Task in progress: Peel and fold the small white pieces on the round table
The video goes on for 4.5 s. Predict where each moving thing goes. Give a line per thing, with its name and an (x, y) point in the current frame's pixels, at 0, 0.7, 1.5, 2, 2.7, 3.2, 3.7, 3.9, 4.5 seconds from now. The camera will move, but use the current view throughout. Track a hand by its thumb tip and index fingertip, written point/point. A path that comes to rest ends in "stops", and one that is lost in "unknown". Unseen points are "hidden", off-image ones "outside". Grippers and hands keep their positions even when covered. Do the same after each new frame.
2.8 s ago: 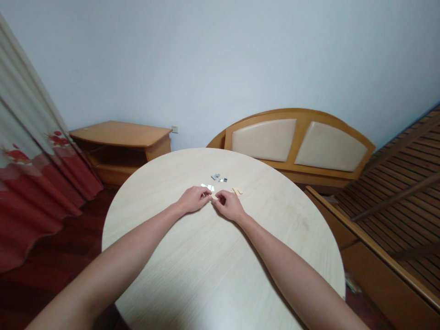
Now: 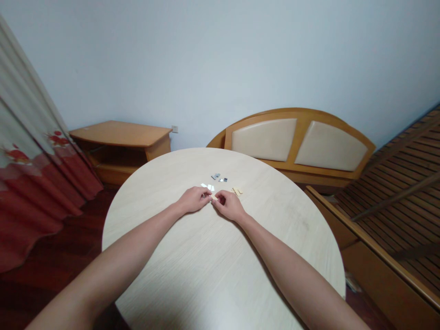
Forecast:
small beige piece: (213, 196) (215, 193) (230, 192) hidden hidden hidden hidden hidden hidden
small gray square piece: (225, 180) (225, 180) (225, 180) (224, 180) (213, 190) (213, 192) stops
left hand: (211, 198)/(212, 197) (211, 195)/(212, 192) (208, 191)/(209, 187) (206, 189)/(208, 186) (211, 193)/(213, 189) (211, 195)/(214, 192) stops
right hand: (213, 201)/(215, 201) (217, 195)/(215, 193) (231, 192)/(233, 192) (227, 179)/(225, 181) (217, 192)/(216, 189) (214, 194)/(211, 195) stops

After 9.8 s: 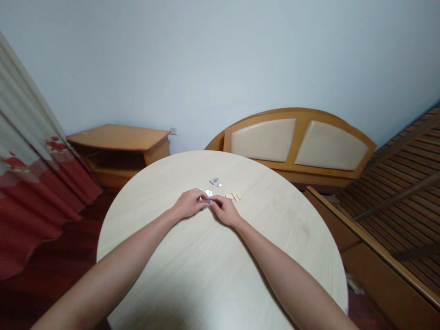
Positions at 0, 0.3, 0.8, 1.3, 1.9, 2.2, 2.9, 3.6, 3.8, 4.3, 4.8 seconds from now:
small gray square piece: (208, 202) (207, 201) (208, 202) (207, 202) (200, 201) (199, 201) (198, 203) (197, 208) stops
left hand: (208, 204)/(208, 201) (208, 204)/(208, 201) (208, 204)/(208, 202) (208, 204)/(208, 201) (199, 205)/(200, 201) (198, 205)/(199, 201) (197, 205)/(199, 203) (196, 212)/(199, 209) stops
right hand: (210, 203)/(205, 200) (211, 203)/(205, 200) (210, 203)/(204, 200) (210, 203)/(204, 200) (209, 205)/(206, 203) (209, 205)/(206, 204) (209, 206)/(205, 205) (208, 206)/(205, 205) (208, 206)/(205, 205) (206, 210)/(203, 210) (204, 206)/(202, 207)

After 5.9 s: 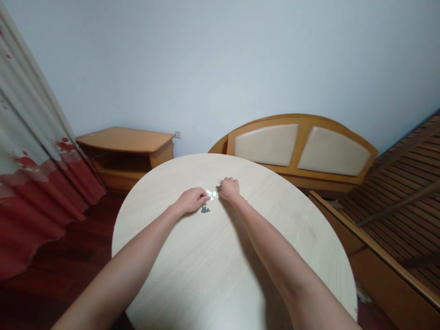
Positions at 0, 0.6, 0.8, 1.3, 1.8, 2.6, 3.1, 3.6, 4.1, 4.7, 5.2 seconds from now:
narrow gray strip piece: (219, 187) (220, 204) stops
left hand: (209, 198)/(206, 202) (221, 207)/(219, 206) (220, 207)/(219, 204) (221, 206)/(218, 203) (219, 205)/(217, 204) (216, 202)/(217, 201) (219, 203)/(219, 202) stops
right hand: (222, 188)/(221, 187) (222, 208)/(220, 206) (223, 207)/(221, 206) (221, 207)/(218, 204) (222, 206)/(219, 204) stops

